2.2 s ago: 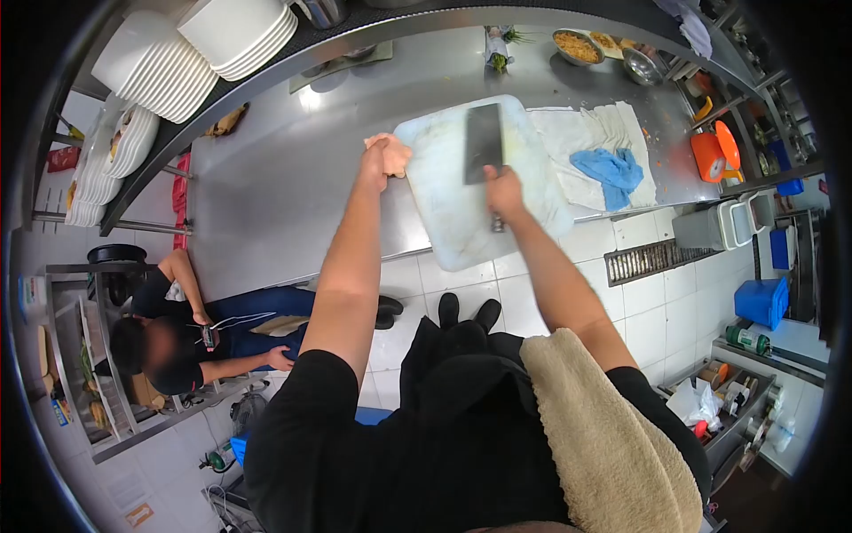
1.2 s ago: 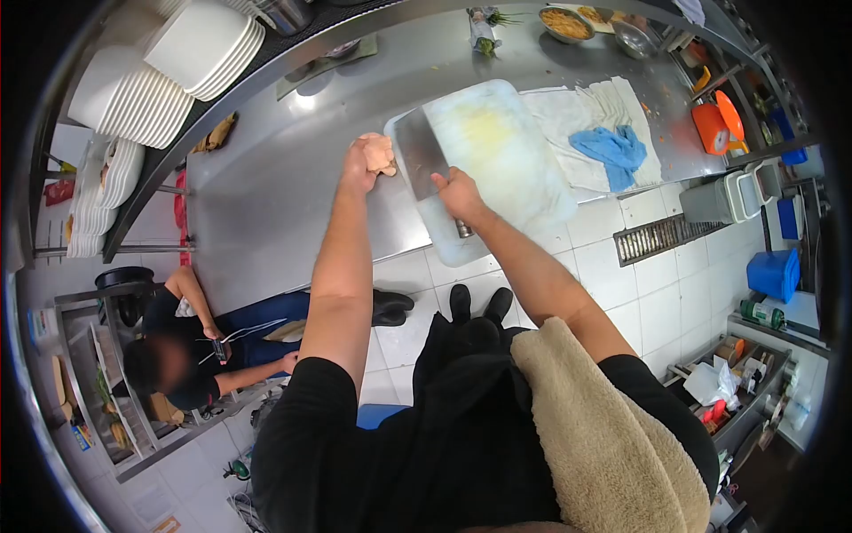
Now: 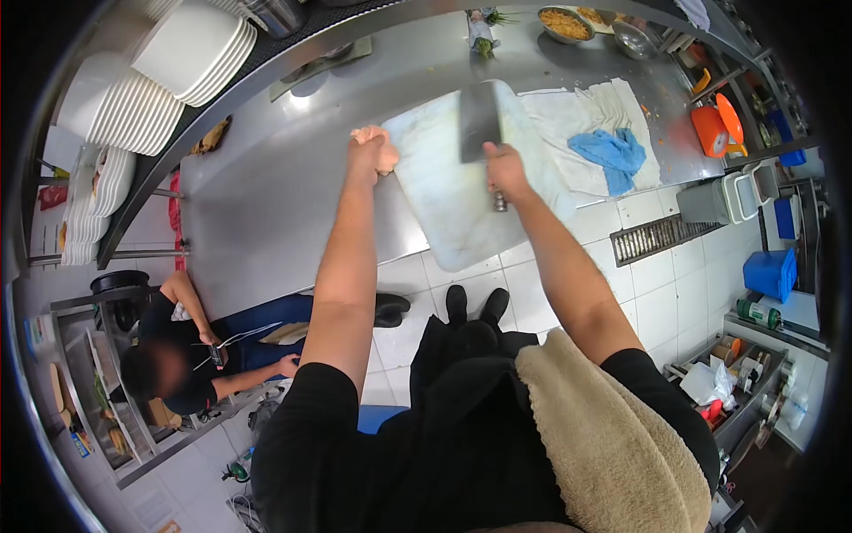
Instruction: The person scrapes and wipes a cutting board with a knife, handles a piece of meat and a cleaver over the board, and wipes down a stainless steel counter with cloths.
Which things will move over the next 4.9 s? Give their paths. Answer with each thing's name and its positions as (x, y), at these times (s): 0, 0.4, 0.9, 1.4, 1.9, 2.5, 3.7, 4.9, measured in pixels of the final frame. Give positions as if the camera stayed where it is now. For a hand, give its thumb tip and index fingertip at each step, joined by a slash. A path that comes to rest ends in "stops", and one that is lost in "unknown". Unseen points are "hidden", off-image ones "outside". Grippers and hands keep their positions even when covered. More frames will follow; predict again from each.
steel cleaver: (481, 131) (426, 166) (424, 170) (473, 151) (517, 133) (502, 136) (455, 174) (441, 203)
peach-colored rag: (381, 149) (380, 151) (384, 152) (387, 160) (389, 158) (388, 157) (394, 186) (403, 189)
left hand: (380, 135)/(370, 134) (376, 135)/(372, 135) (384, 139)/(379, 137) (387, 145)/(374, 144) (387, 142)/(375, 144) (386, 141)/(375, 141) (396, 170)/(391, 168) (404, 172)/(385, 171)
right hand: (485, 144)/(488, 161) (443, 173)/(457, 180) (437, 184)/(448, 191) (481, 164)/(495, 167) (517, 145)/(519, 164) (505, 152)/(510, 168) (476, 191)/(485, 199) (457, 218)/(468, 223)

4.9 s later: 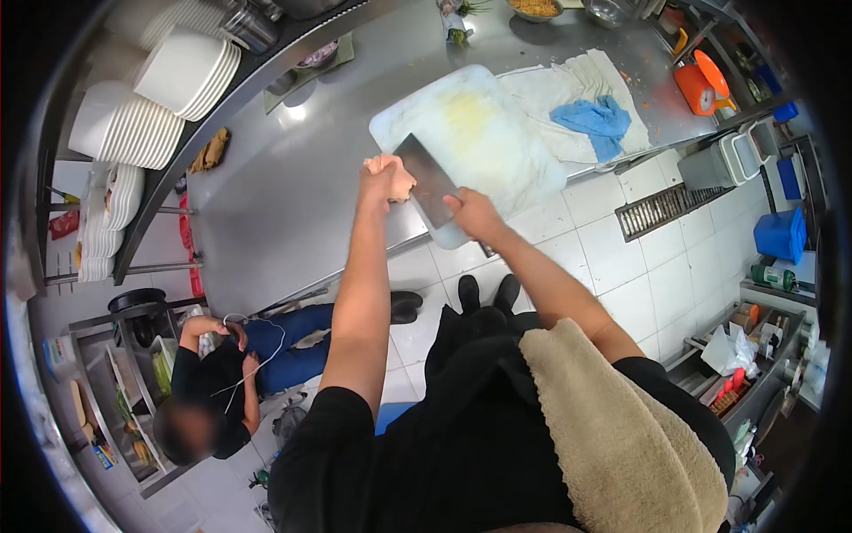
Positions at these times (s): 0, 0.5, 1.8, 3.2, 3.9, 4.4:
steel cleaver: (430, 185) (428, 188) (446, 205) (455, 232) (488, 209) (459, 238)
peach-colored rag: (395, 179) (395, 178) (407, 191) (419, 218) stops
left hand: (394, 163)/(378, 165) (393, 161)/(380, 164) (406, 176)/(387, 174) (420, 203)/(405, 198) (416, 202)/(408, 199) (415, 208)/(394, 206)
right hand: (446, 197)/(459, 202) (443, 202)/(455, 203) (462, 223)/(475, 227) (473, 247)/(483, 250) (506, 229)/(515, 239) (477, 257)/(487, 259)

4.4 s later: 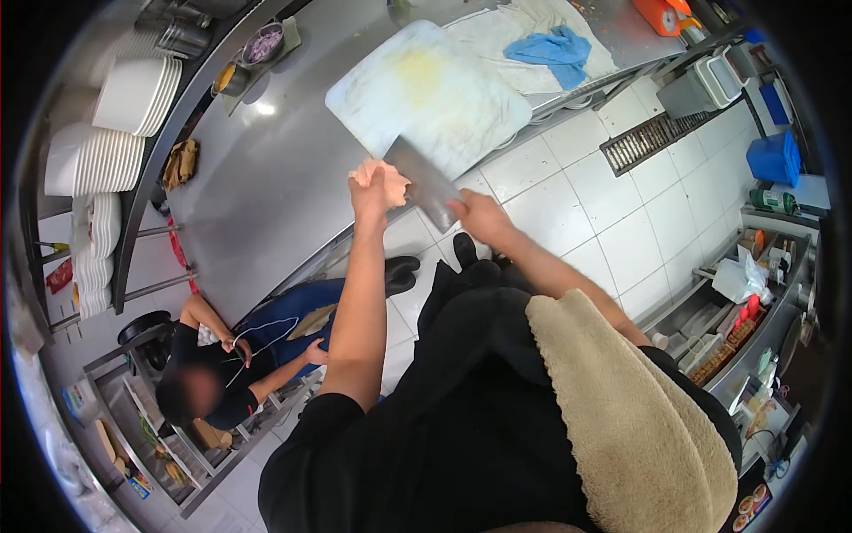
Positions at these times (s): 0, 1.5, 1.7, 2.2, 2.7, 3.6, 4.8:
steel cleaver: (429, 187) (394, 151) (427, 132) (651, 111) (731, 118) (709, 25) hidden
peach-colored rag: (387, 183) (390, 213) (408, 173) (599, 96) (688, 63) (653, 27) (685, 107)
left hand: (380, 167)/(361, 171) (413, 197)/(407, 178) (434, 158)/(419, 136) (625, 104)/(608, 79) (706, 75)/(691, 50) (657, 21)/(650, 19) (673, 99)/(678, 95)
right hand: (450, 202)/(462, 204) (428, 183)/(435, 195) (467, 164)/(476, 165) (672, 148)/(659, 152) (747, 145)/(740, 151) (721, 33)/(719, 37) (694, 5)/(696, 12)

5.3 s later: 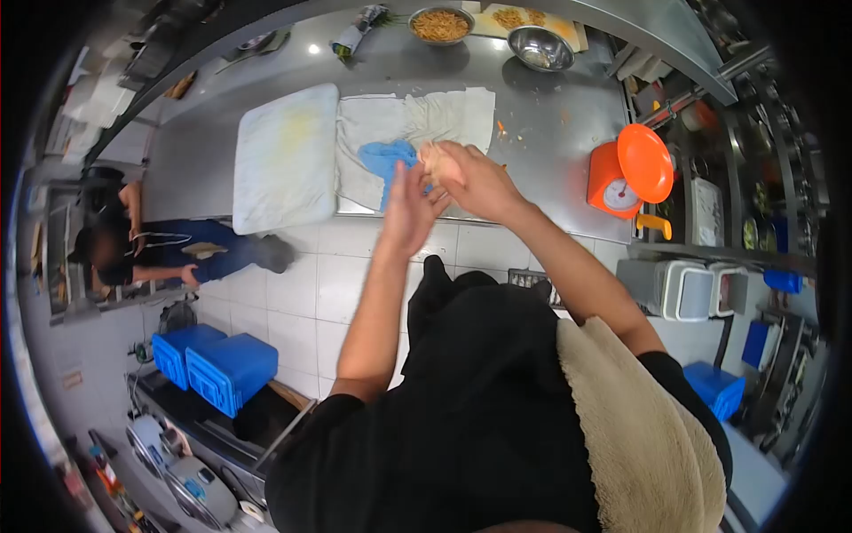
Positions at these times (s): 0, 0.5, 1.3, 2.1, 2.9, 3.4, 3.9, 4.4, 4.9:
peach-colored rag: (438, 164) (394, 143) (583, 100) (576, 105) (600, 64) (524, 68) (500, 42) (513, 127) (496, 136)
blue cloth: (387, 161) (384, 166) (563, 115) (560, 122) (583, 86) (524, 85) (498, 55) (508, 146) (492, 150)
empty steel bowl: (539, 48) (539, 48) (539, 48) (542, 53) (511, 44) (537, 31) (562, 21) stops
left hand: (404, 164)/(438, 156) (387, 204)/(378, 190) (493, 134)/(480, 125) (526, 47)/(517, 56) (493, 45)/(491, 51) (446, 90)/(450, 98) (438, 272)/(443, 276) (483, 230)/(505, 232) (482, 222)/(493, 204)
right hand: (446, 184)/(443, 150) (413, 163)/(401, 129) (567, 107)/(590, 96) (566, 114)/(580, 110) (587, 70)/(607, 70) (527, 82)/(529, 64) (502, 53)/(504, 37) (519, 147)/(517, 126) (502, 157)/(492, 138)

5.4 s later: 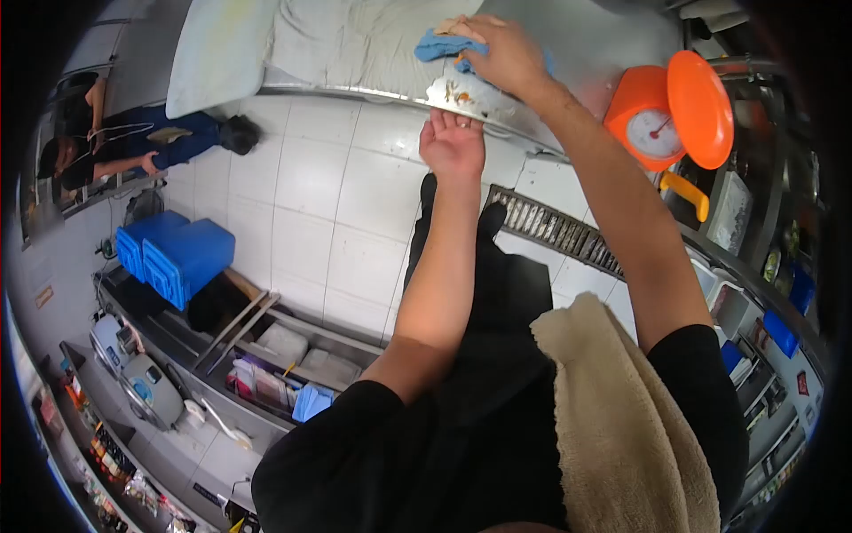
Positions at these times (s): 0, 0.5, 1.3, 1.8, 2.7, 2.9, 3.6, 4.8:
peach-colored rag: (461, 29) (492, 45) (549, 32) (428, 152) (536, 171) (647, 250) (715, 124) (658, 55)
blue cloth: (447, 49) (482, 74) (528, 52) (424, 178) (522, 190) (628, 249) (706, 141) (642, 65)
orange kitchen scale: (668, 113) (668, 113) (668, 113) (668, 113) (668, 113) (668, 113) (677, 105) (582, 15)
left hand: (427, 117)/(435, 94) (472, 127)/(481, 125) (515, 151)/(525, 157) (440, 128)/(460, 127) (571, 241)/(563, 247) (576, 275)/(570, 264) (683, 64)/(673, 75) outside
right hand: (466, 64)/(444, 39) (506, 78)/(487, 52) (548, 62)/(561, 33) (448, 182)/(435, 148) (539, 200)/(546, 162) (631, 267)/(653, 252) (710, 159)/(722, 138) (650, 74)/(665, 56)

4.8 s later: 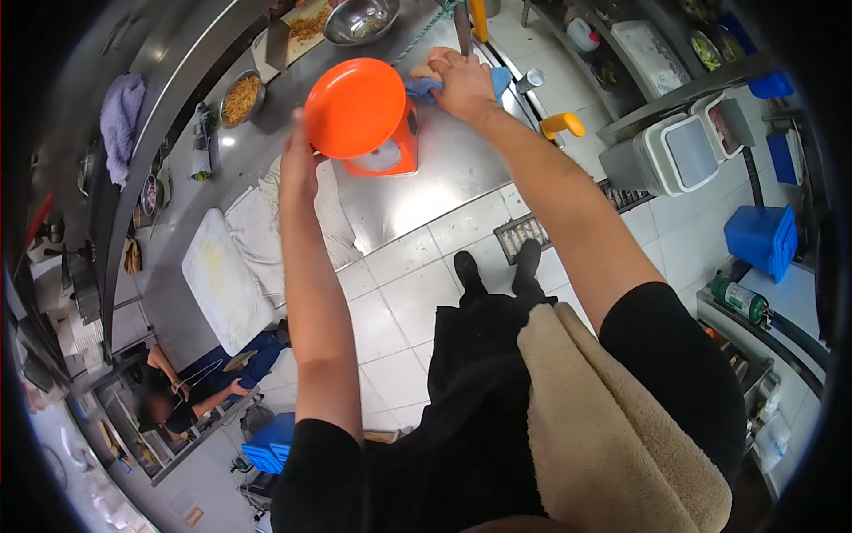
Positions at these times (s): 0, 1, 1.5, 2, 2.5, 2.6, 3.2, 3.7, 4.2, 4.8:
peach-colored rag: (430, 67) (461, 148) (485, 137) (439, 212) (326, 134) (337, 194) (389, 165) (399, 189) (270, 151) (254, 141)
white cutting board: (226, 281) (226, 281) (226, 281) (226, 281) (226, 281) (226, 281) (226, 281) (226, 281) (220, 289) (201, 352)
blue cloth: (433, 88) (468, 161) (495, 159) (446, 232) (330, 148) (340, 210) (390, 188) (391, 212) (293, 188) (269, 167)
orange kitchen scale: (365, 119) (363, 118) (412, 96) (475, 78) (481, 86) stops
left hand: (305, 112)/(325, 114) (401, 139)/(368, 114) (453, 108)/(410, 84) (489, 117)/(428, 107) (327, 263)/(310, 251) (327, 262)/(310, 250) (331, 269)/(312, 253) (261, 302)/(259, 317) (223, 330)/(232, 317) (197, 406)/(203, 393)
right hand: (443, 85)/(433, 62) (467, 161)/(464, 145) (490, 154)/(490, 129) (454, 230)/(441, 204) (339, 155)/(323, 131) (356, 210)/(330, 194) (403, 193)/(387, 159) (424, 213)/(394, 178) (268, 173)/(284, 143) (250, 160)/(257, 143)

